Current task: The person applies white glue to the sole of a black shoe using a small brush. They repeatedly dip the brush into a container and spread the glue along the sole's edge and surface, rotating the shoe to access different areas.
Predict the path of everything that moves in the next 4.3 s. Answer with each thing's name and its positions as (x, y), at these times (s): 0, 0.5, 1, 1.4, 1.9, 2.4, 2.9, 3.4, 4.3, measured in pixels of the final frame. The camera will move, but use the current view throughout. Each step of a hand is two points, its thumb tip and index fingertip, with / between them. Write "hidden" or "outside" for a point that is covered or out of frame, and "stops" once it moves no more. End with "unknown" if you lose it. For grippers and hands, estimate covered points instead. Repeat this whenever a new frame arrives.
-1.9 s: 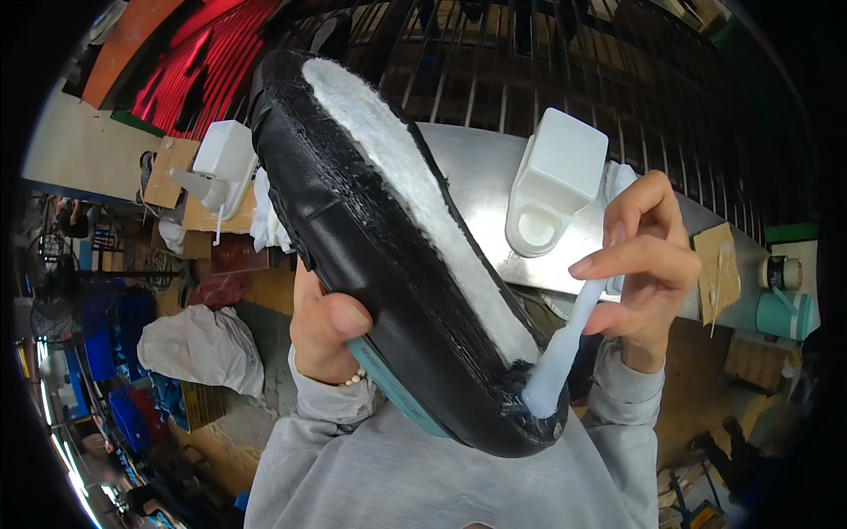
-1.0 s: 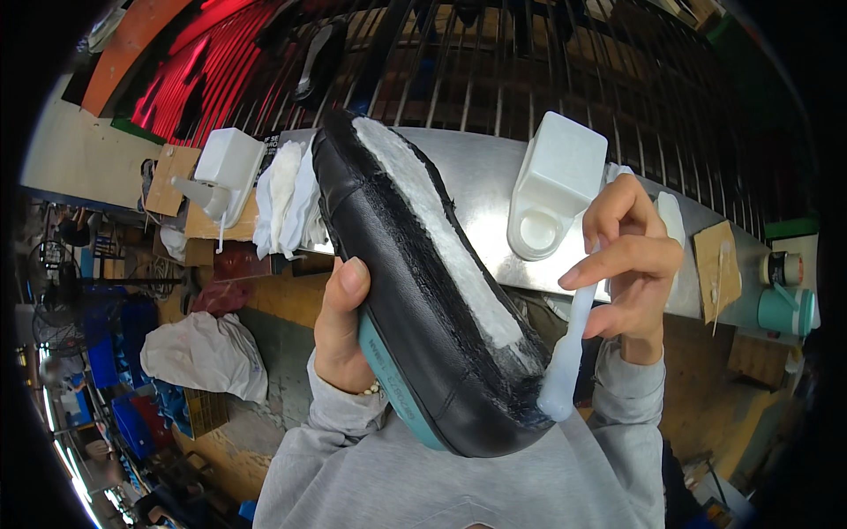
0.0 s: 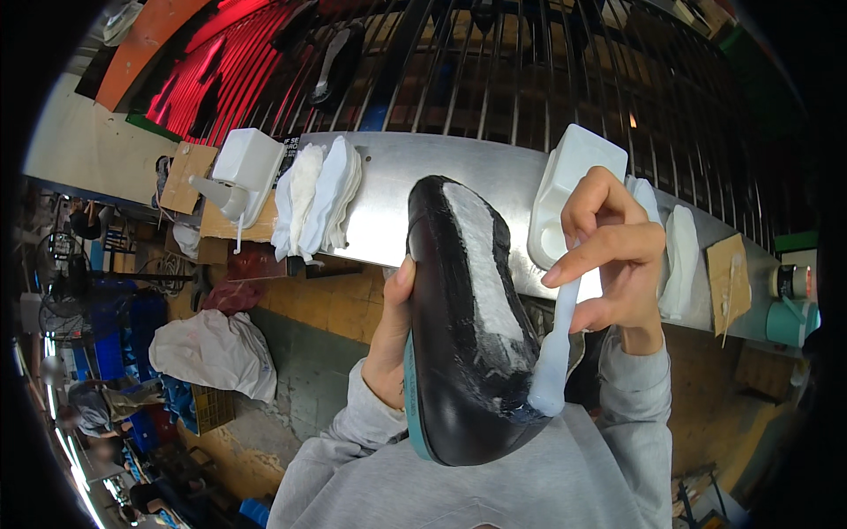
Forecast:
black leather shoe with white sole pad: (470, 324) (458, 347) (467, 359) (461, 358) (464, 356) (434, 328) (283, 181) (392, 203) (509, 226)
small pale blue glue brush: (559, 337) (521, 326) (507, 326) (515, 323) (515, 322) (587, 250) (587, 246) (615, 250) (674, 158)
left hand: (389, 257)/(488, 249) (473, 258)/(528, 266) (510, 263)/(596, 327) (507, 284)/(594, 347) (517, 281)/(586, 333) (405, 258)/(504, 219) (214, 382)/(226, 162) (385, 208)/(292, 180) (493, 318)/(433, 246)
right hand: (560, 366)/(548, 278) (515, 336)/(508, 273) (508, 323)/(508, 266) (531, 348)/(511, 265) (527, 343)/(517, 267) (584, 262)/(595, 232) (595, 258)/(612, 251) (615, 256)/(631, 242) (634, 192)/(716, 127)

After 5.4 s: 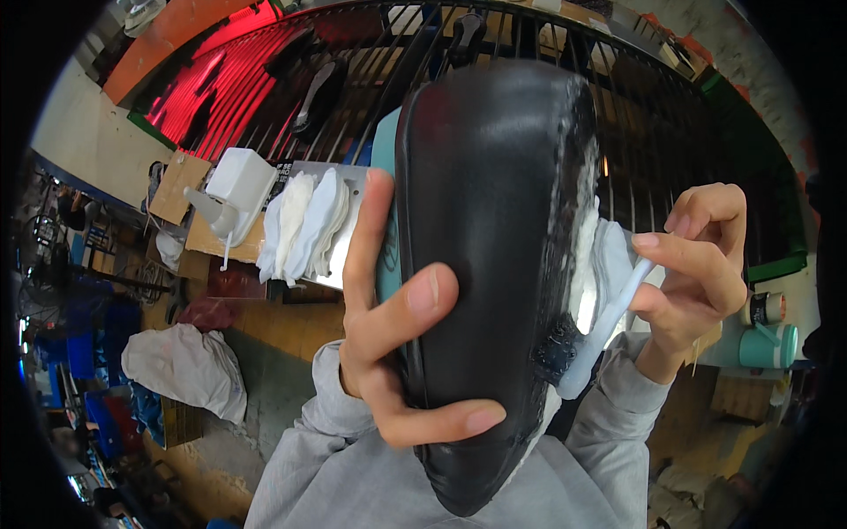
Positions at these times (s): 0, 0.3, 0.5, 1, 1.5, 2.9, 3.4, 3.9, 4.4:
black leather shoe with white sole pad: (492, 271) (466, 268) (452, 263) (394, 249) (409, 252) (430, 260) (416, 265) (277, 309) (400, 277)
small pale blue glue brush: (606, 324) (587, 353) (584, 367) (577, 365) (579, 338) (581, 392) (572, 391) (559, 286) (575, 373)
left hand: (468, 362)/(463, 351) (459, 359)/(459, 365) (458, 358)/(466, 372) (435, 286)/(409, 302) (463, 305)/(443, 310) (467, 254)/(429, 235) (430, 245)/(369, 223) (348, 231)/(272, 205) (403, 241)/(330, 213)
right hand: (592, 324)/(637, 234) (576, 356)/(613, 275) (573, 372)/(609, 295) (549, 367)/(583, 307) (558, 345)/(604, 279) (565, 392)/(600, 329) (564, 377)/(586, 338) (569, 296)/(584, 287) (564, 389)/(577, 328)

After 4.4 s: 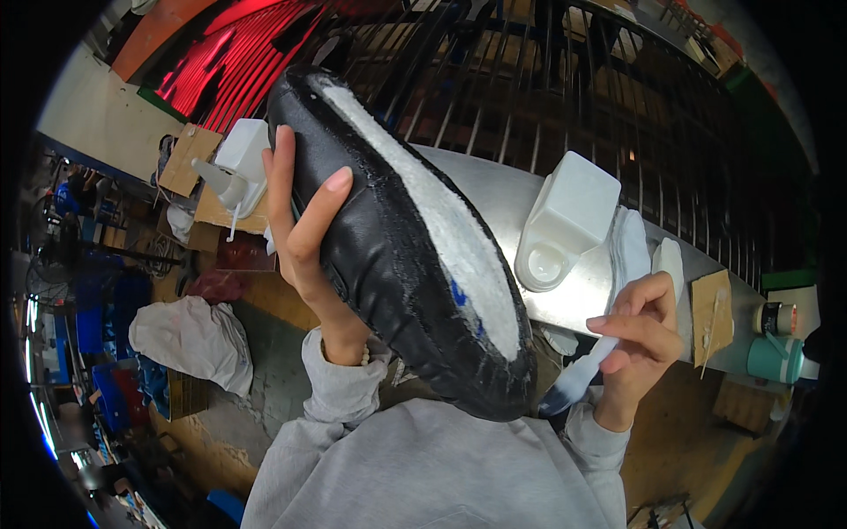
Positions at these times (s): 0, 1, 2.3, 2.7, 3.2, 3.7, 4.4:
black leather shoe with white sole pad: (408, 249) (428, 254) (452, 272) (462, 301) (481, 342) (487, 351) (449, 342)
small pale blue glue brush: (589, 366) (584, 369) (584, 360) (584, 366) (554, 351) (553, 346) (515, 296)
left hand: (413, 211)/(334, 177) (472, 235)/(413, 187) (462, 234)/(413, 164) (459, 252)/(429, 177) (503, 352)/(505, 264) (506, 384)/(527, 286) (452, 391)/(498, 285)
right hand: (576, 382)/(594, 317) (559, 385)/(596, 310) (557, 367)/(596, 291) (557, 373)/(590, 294) (534, 349)/(559, 273) (535, 346)/(558, 267) (524, 306)/(536, 259)

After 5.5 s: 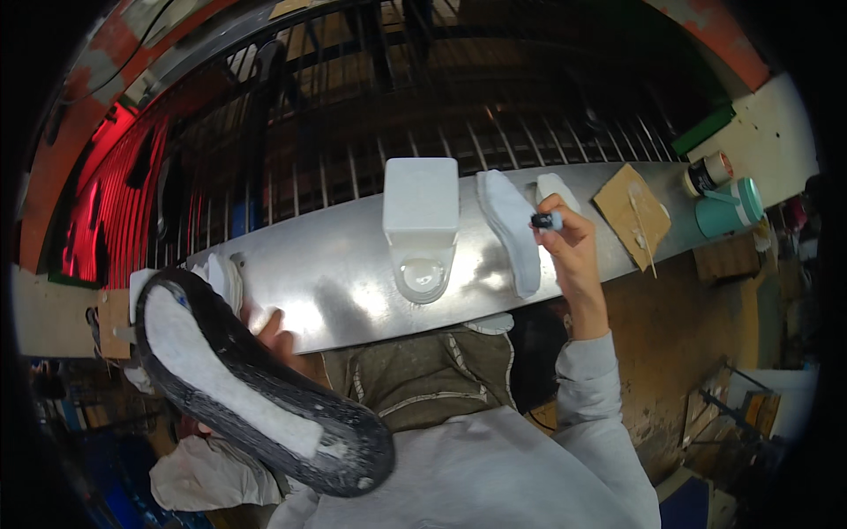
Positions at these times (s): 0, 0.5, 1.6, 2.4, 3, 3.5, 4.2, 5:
black leather shoe with white sole pad: (258, 384) (296, 301) (309, 300) (308, 298) (315, 295) (318, 298) (308, 307) (310, 297)
small pale blue glue brush: (549, 221) (614, 221) (566, 175) (688, 318) (670, 237) (502, 316) (633, 212) (672, 222)
thin white sole pad: (556, 193) (556, 193) (556, 193) (659, 319) (598, 241) (432, 347) (602, 268) (622, 248)
left hand: (224, 375)/(254, 316) (290, 304)/(322, 281) (314, 283)/(342, 282) (301, 279)/(341, 278) (291, 281)/(342, 272) (277, 283)/(330, 258) (312, 297)/(332, 280) (315, 289)/(336, 275)
right hand: (536, 239)/(535, 229) (613, 227)/(596, 229) (564, 191)/(569, 183) (661, 337)/(661, 321) (594, 252)/(626, 254) (497, 343)/(497, 316) (616, 248)/(623, 232) (641, 246)/(655, 242)

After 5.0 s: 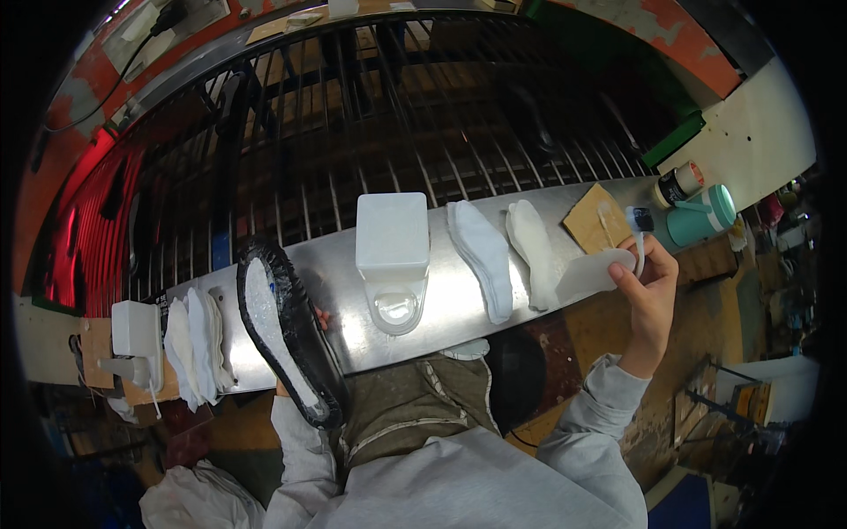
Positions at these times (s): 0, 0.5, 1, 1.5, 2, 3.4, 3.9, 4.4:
black leather shoe with white sole pad: (288, 333) (290, 334) (291, 333) (291, 333) (279, 337) (340, 136) stops
small pale blue glue brush: (639, 242) (635, 239) (562, 245) (552, 194) (444, 314) (524, 134) (531, 93) (573, 171)
black leather shoe with bare gray underside: (525, 116) (525, 116) (525, 116) (525, 116) (525, 116) (525, 116) (515, 112) (368, 324)
thin white sole pad: (589, 274) (584, 275) (567, 310) (544, 255) (534, 251) stops
left hand: (293, 324)/(312, 310) (289, 325)/(311, 309) (292, 326)/(310, 310) (275, 324)/(313, 307) (265, 322)/(289, 295) (282, 199)/(297, 184) (278, 283)/(297, 264) (271, 356)/(340, 280)
right hand: (608, 268)/(622, 263) (605, 268)/(619, 263) (561, 261)/(566, 253) (540, 216)/(541, 212) (417, 329)/(407, 336) (525, 156)/(535, 119) (525, 109)/(542, 108) (523, 186)/(491, 228)

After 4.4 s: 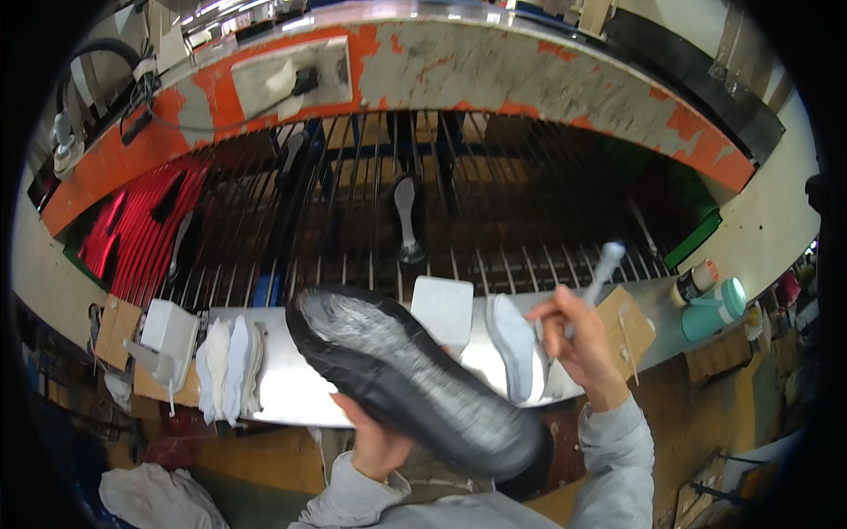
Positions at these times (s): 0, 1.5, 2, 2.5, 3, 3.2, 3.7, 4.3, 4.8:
small pale blue glue brush: (597, 282) (464, 374) (392, 452) (405, 455) (457, 377) (462, 371) (469, 382) (416, 426) (416, 394)
black leather shoe with bare gray underside: (417, 384) (294, 417) (340, 408) (341, 409) (297, 432) (260, 438) (244, 453) (328, 403) (367, 411)
left hand: (332, 390)/(399, 344) (227, 415)/(262, 376) (292, 445)/(349, 382) (274, 402)/(322, 372) (246, 399)/(321, 375) (208, 460)/(266, 379) (195, 471)/(235, 388) (356, 488)/(360, 403) (394, 515)/(395, 421)
right hand: (558, 292)/(529, 322) (478, 374)/(480, 371) (415, 427)/(406, 404) (419, 447)/(412, 429) (465, 385)/(468, 372) (469, 382)/(475, 370) (485, 387)/(491, 378) (414, 437)/(420, 394) (414, 405)/(426, 359)

